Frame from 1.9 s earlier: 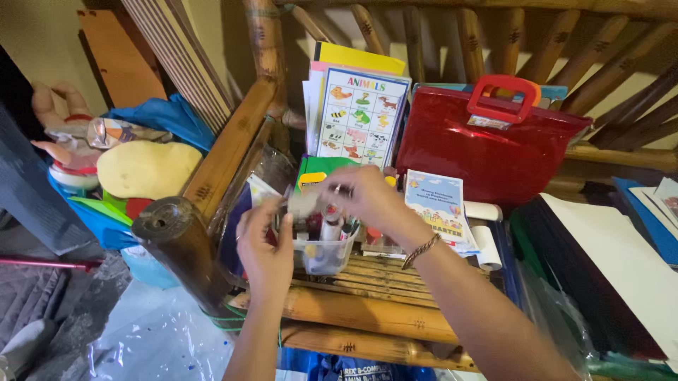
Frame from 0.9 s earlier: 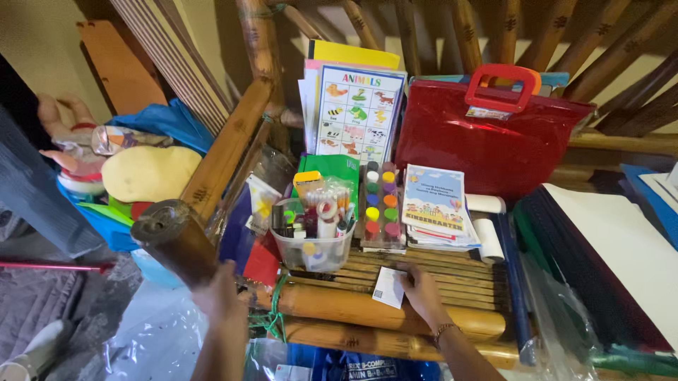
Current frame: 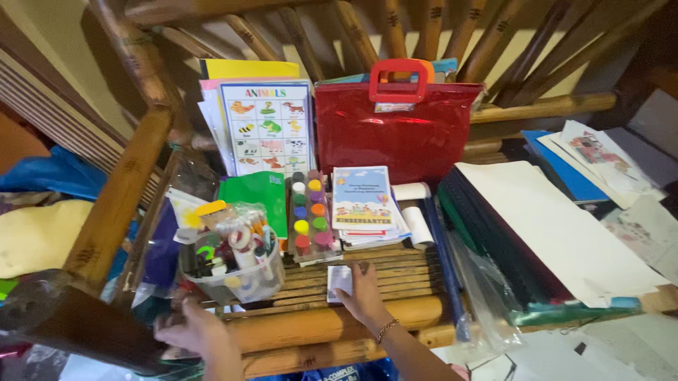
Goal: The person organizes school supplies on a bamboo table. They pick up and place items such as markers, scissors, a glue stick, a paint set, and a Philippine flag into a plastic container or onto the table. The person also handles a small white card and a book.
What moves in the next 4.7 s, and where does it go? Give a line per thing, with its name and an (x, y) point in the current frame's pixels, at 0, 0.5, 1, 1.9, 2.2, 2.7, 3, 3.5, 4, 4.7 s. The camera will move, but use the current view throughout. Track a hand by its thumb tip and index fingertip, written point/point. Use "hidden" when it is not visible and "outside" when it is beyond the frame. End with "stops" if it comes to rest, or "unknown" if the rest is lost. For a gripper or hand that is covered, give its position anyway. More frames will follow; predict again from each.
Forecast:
clear plastic container of school supplies: (233, 261) (232, 259) (237, 289) (230, 282) (176, 274) (167, 247) (156, 252) (159, 251) (161, 251) (167, 234)
Philippine flag in plastic wrap: (173, 233) (173, 233) (173, 233) (156, 222) (34, 206) (38, 220) outside (135, 214) (349, 273) (364, 270)
left hand: (187, 295)/(166, 309) (216, 266)/(222, 262) (201, 274)/(209, 275) (135, 253)/(138, 262) outside/(14, 289) (5, 306)/(17, 304) outside (103, 276)/(98, 268) (196, 269)/(148, 275) (192, 245)/(144, 260)
right hand: (337, 291)/(349, 263) (368, 318)/(370, 295) (246, 371)/(279, 276) (242, 328)/(260, 274) (181, 323)/(215, 268) (153, 287)/(203, 255) (151, 291)/(203, 245) (214, 225)/(224, 208) (370, 275)/(369, 253) (387, 269)/(384, 243)

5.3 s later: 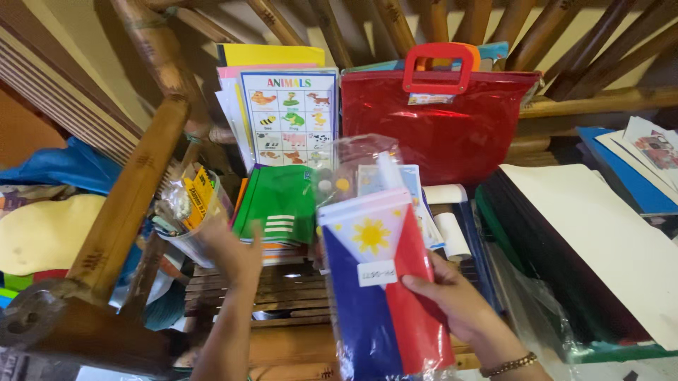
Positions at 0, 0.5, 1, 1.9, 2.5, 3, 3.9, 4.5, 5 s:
small white card: (358, 297) (358, 297) (358, 297) (358, 297) (358, 297) (358, 297) (358, 297) (354, 292) (369, 279)
Philippine flag in plastic wrap: (378, 277) (395, 278) (398, 274) (370, 260) (362, 264) (353, 285) (288, 308) (283, 300) (279, 299)
left hand: (257, 223)/(228, 217) (285, 217)/(228, 205) (307, 242)/(292, 201) (325, 264)/(327, 249) (343, 288)/(339, 270) (334, 288)/(334, 274) (281, 324)/(223, 333) (325, 330)/(304, 299) (327, 332)/(309, 296)
right hand: (406, 279)/(402, 250) (424, 280)/(418, 250) (429, 278)/(423, 251) (401, 262)/(394, 251) (395, 273)/(393, 253) (390, 275)/(386, 252) (363, 309)/(388, 284) (355, 288)/(370, 278) (373, 267)/(374, 263)

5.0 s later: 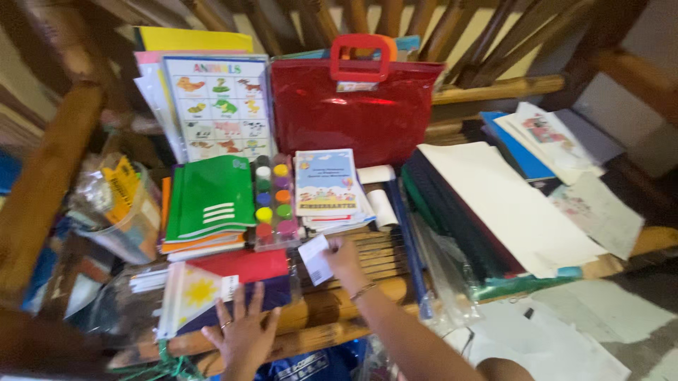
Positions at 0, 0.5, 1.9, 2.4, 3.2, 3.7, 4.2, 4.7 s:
small white card: (316, 259) (602, 213) hidden hidden hidden hidden hidden hidden
Philippine flag in plastic wrap: (228, 289) (211, 297) (211, 297) (211, 297) (211, 297) (211, 297) (211, 297) hidden
English activity book: (516, 150) (516, 150) (510, 131) (567, 77) (409, 241) (334, 304) (308, 315) (207, 333)
left hand: (279, 313)/(258, 282) (310, 317)/(296, 281) (367, 308)/(368, 284) (413, 255)/(395, 215) (328, 227)/(322, 206) (274, 308)/(259, 284) (256, 323)/(234, 302) (133, 346)/(125, 321)
right hand: (318, 248)/(320, 245) (606, 215)/(624, 204) (529, 168)/(528, 157) (644, 50)/(625, 54) (474, 238)/(477, 212) (382, 292)/(394, 292) (362, 303)/(364, 290) (271, 339)/(275, 306)

